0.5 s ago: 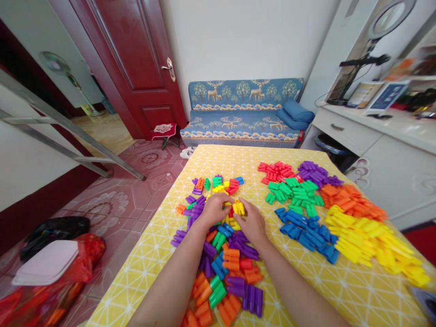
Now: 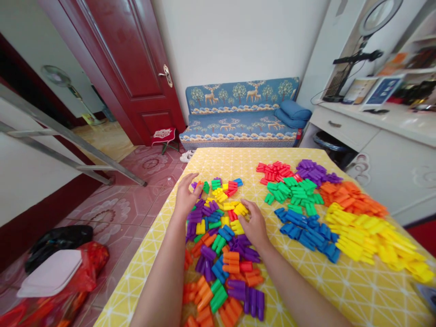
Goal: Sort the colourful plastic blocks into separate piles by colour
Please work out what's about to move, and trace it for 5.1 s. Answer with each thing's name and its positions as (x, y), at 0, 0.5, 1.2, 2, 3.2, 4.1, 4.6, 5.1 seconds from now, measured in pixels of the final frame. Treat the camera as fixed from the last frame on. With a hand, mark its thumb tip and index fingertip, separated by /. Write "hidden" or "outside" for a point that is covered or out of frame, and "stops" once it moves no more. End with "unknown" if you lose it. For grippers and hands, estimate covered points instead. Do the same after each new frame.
orange plastic block: (200, 186) (209, 188) (241, 207) (243, 205) (239, 206) (277, 194) (356, 187) hidden
left hand: (201, 186)/(200, 176) (207, 194)/(213, 188) (234, 207)/(239, 201) (239, 212)/(240, 200) (236, 205)/(234, 205) (234, 208)/(236, 206) stops
right hand: (242, 215)/(241, 201) (241, 215)/(239, 203) (244, 208)/(243, 205) (241, 211)/(245, 198) (243, 209)/(240, 206) (273, 200)/(279, 189) (354, 189)/(358, 185) (293, 202)/(290, 197)

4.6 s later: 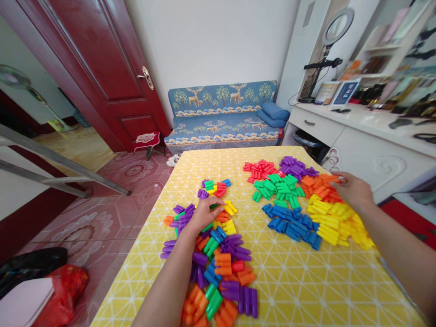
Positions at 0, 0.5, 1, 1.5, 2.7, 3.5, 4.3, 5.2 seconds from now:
orange plastic block: (223, 216) (223, 216) (223, 216) (223, 216) (229, 209) (231, 210) (288, 186) hidden
left hand: (223, 208)/(225, 206) (220, 208)/(225, 206) (224, 212)/(228, 202) (221, 211)/(223, 200) (226, 215)/(227, 202) (223, 212)/(231, 202) (227, 220)/(229, 208) (227, 219)/(229, 207)
right hand: (329, 181)/(332, 176) (278, 198)/(274, 193) (234, 208)/(231, 200) (242, 211)/(235, 202) (229, 215)/(230, 205) (235, 212)/(239, 208) (294, 189)/(299, 186) (279, 187)/(277, 186)

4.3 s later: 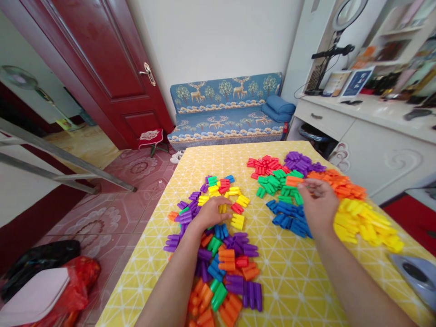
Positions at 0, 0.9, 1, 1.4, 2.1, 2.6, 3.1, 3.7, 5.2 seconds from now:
yellow plastic block: (243, 201) (243, 201) (243, 201) (243, 201) (243, 214) (243, 213) (266, 210) (362, 220) hidden
red plastic block: (237, 209) (237, 209) (237, 209) (232, 207) (227, 217) stops
left hand: (231, 216)/(233, 205) (231, 215)/(233, 204) (230, 215)/(232, 204) (231, 213)/(232, 198) (225, 209)/(228, 201) (215, 201)/(221, 193) (221, 204)/(224, 197) (220, 203)/(224, 197) (231, 212)/(231, 204)
right hand: (300, 185)/(305, 182) (284, 184)/(282, 183) (260, 200)/(254, 194) (239, 203)/(230, 193) (242, 217)/(236, 205) (241, 215)/(240, 206) (265, 213)/(265, 204) (349, 217)/(361, 211) (234, 230)/(233, 217)

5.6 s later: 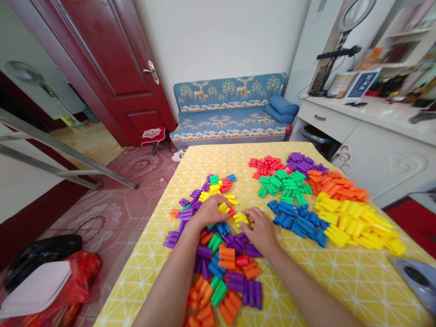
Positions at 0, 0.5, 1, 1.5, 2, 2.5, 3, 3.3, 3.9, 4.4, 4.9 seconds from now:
yellow plastic block: (240, 219) (243, 220) (246, 222) (249, 223) (249, 222) (253, 222) (317, 202) (366, 220) hidden hidden hidden
red plastic block: (231, 213) (232, 222) (237, 222) (264, 162) hidden hidden hidden hidden hidden hidden hidden
left hand: (228, 215)/(230, 207) (223, 208)/(229, 205) (223, 207)/(229, 203) (222, 207)/(229, 203) (223, 207)/(229, 203) (224, 207)/(229, 203) (223, 207)/(229, 203) (223, 207)/(229, 203) (224, 207)/(229, 203) (217, 191)/(219, 196) (231, 205)/(232, 199)
right hand: (245, 222)/(241, 213) (235, 226)/(229, 215) (237, 225)/(237, 222) (261, 167)/(260, 159) (249, 227)/(241, 215) (249, 222)/(247, 222) (316, 201)/(320, 197) (356, 207)/(360, 205) (262, 211)/(257, 203) (233, 209)/(227, 204) (235, 203)/(232, 202)

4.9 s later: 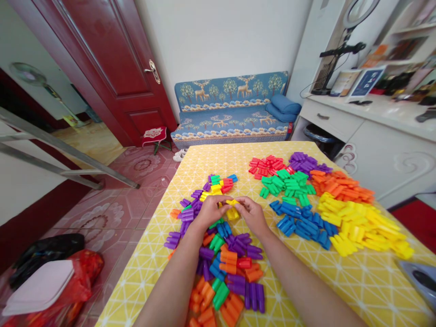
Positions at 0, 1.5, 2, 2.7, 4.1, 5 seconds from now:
left hand: (232, 206)/(233, 199) (229, 199)/(224, 196) (231, 202)/(226, 198) (233, 206)/(228, 203) (230, 202)/(230, 200) (232, 204)/(231, 198)
right hand: (236, 204)/(234, 203) (237, 204)/(236, 200) (238, 204)/(238, 200) (241, 203)/(238, 203) (238, 204)/(235, 200) (241, 203)/(241, 197)

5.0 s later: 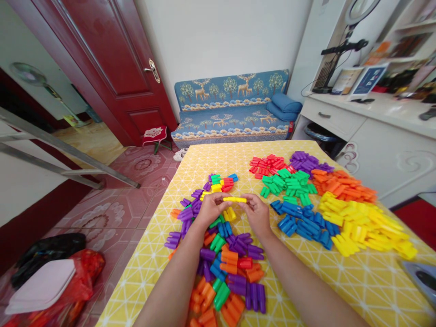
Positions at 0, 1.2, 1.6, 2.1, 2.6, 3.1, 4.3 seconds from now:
small yellow plastic piece: (227, 199) hidden hidden (224, 195) (228, 200) (230, 203) (240, 203)
left hand: (232, 203)/(231, 198) (226, 194)/(222, 207) (227, 196)/(225, 204) (227, 195)/(227, 194) (230, 202)/(232, 198) (234, 206)/(231, 205) (227, 203)/(230, 198)
right hand: (241, 202)/(241, 196) (240, 202)/(241, 201) (238, 205)/(238, 202) (235, 210)/(233, 206) (239, 202)/(245, 197) (239, 202)/(243, 197) unknown

